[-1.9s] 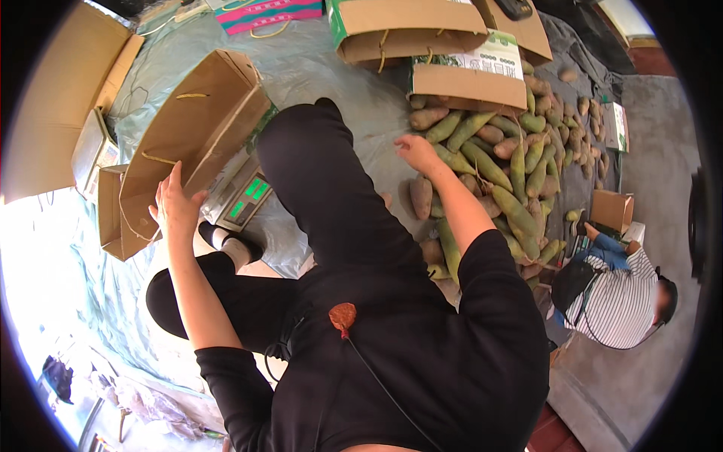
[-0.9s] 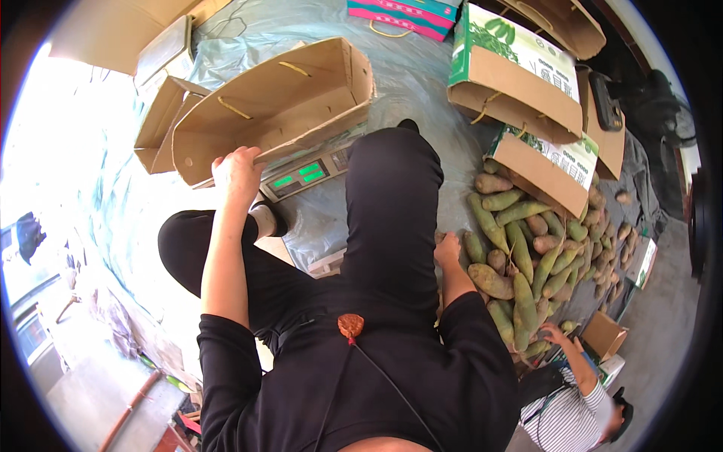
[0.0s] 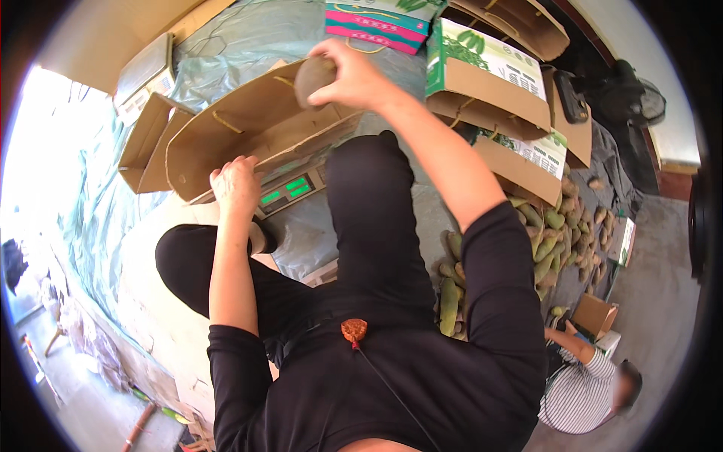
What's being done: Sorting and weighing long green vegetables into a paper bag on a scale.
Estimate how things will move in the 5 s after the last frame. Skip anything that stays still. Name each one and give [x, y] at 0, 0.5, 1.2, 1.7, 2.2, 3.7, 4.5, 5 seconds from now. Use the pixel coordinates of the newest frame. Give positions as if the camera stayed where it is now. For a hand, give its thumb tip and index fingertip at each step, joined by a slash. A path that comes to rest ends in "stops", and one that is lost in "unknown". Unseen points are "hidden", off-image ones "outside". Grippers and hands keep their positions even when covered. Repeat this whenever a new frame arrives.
stubby brown radish: [315, 81] hidden hidden hidden [332, 119] stops
long green radish: [514, 293] [514, 293] [514, 290] [512, 299] [485, 220] [280, 136] stops
right hand: [316, 96]/[313, 55] [324, 101]/[320, 89] [485, 250]/[493, 243] [491, 265]/[492, 265] [512, 198]/[506, 204] [455, 178]/[455, 180] [463, 271]/[464, 265] [469, 274]/[479, 257]

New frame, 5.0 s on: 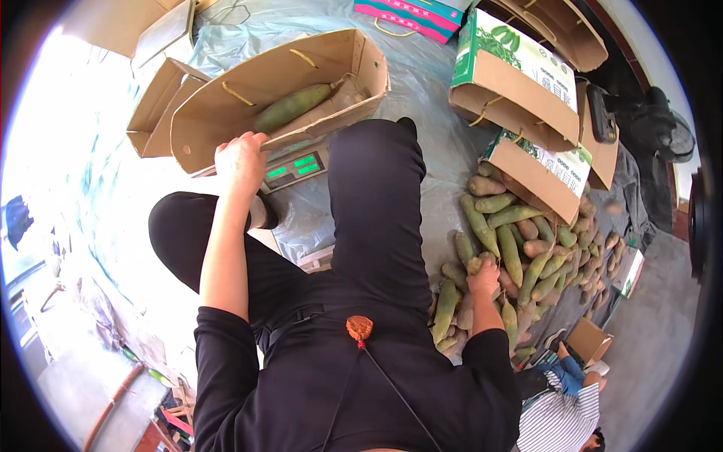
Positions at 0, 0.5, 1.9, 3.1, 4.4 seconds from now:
thick yellowish-brown radish: [481, 269] [479, 134] hidden [302, 117] [302, 117]
left hand: [264, 153]/[263, 143] [268, 154]/[266, 142] [229, 168]/[231, 137] [218, 170]/[218, 160] [219, 164]/[223, 161]
right hand: [472, 279]/[485, 263] [486, 153]/[515, 123] [443, 259]/[449, 253] [431, 241]/[438, 224] [300, 78]/[289, 47]

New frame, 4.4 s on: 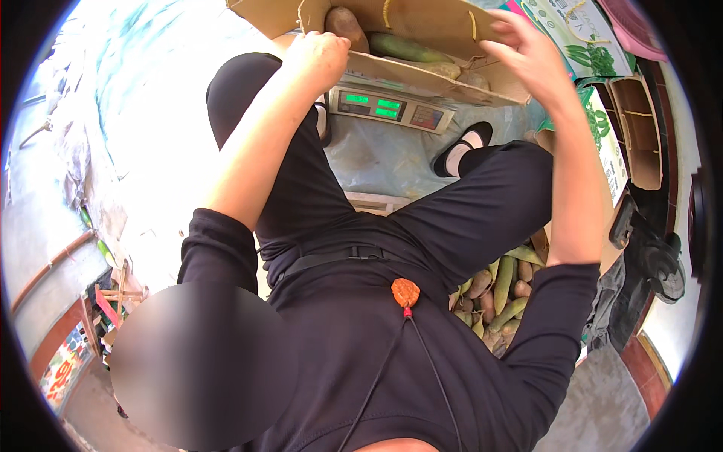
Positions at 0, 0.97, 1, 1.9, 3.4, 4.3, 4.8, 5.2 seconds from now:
long light-green radish: hidden [457, 325] [457, 325] [537, 215] [438, 47] stops
left hand: [336, 56]/[337, 56] [341, 54]/[337, 43] [342, 54]/[338, 43] [348, 56]/[344, 45] [340, 52]/[333, 37] [332, 41]/[331, 27] [346, 49]/[337, 33] [352, 52]/[341, 32]
right hand: [488, 45]/[489, 16] [421, 298]/[443, 286] [420, 298]/[443, 290] [522, 228]/[540, 215] [435, 246]/[431, 240] [441, 281]/[449, 276] [438, 275]/[440, 261] [450, 282]/[452, 272]

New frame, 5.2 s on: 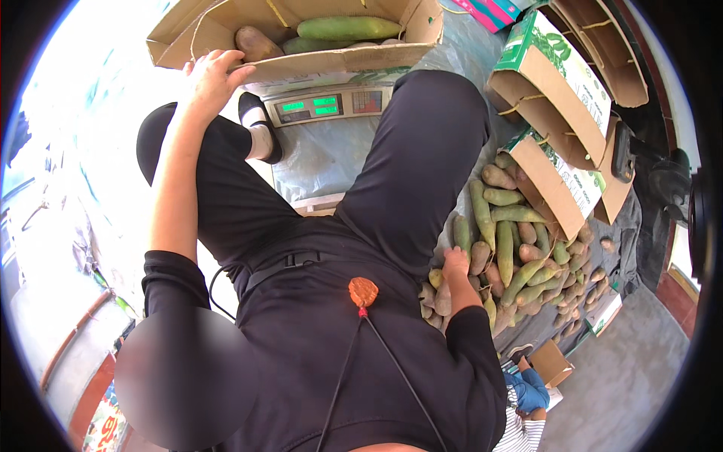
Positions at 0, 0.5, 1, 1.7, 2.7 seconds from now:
long green radish with thin root: [451, 259] [524, 165] [370, 13] [320, 47] [320, 47]
left hand: [249, 69]/[238, 55] [253, 67]/[240, 56] [256, 65]/[244, 55] [261, 64]/[250, 51] [236, 54]/[228, 40]
right hand: [448, 263]/[448, 252] [537, 190]/[552, 181] [459, 14]/outside [442, 214]/[441, 211] [457, 184]/[459, 181]

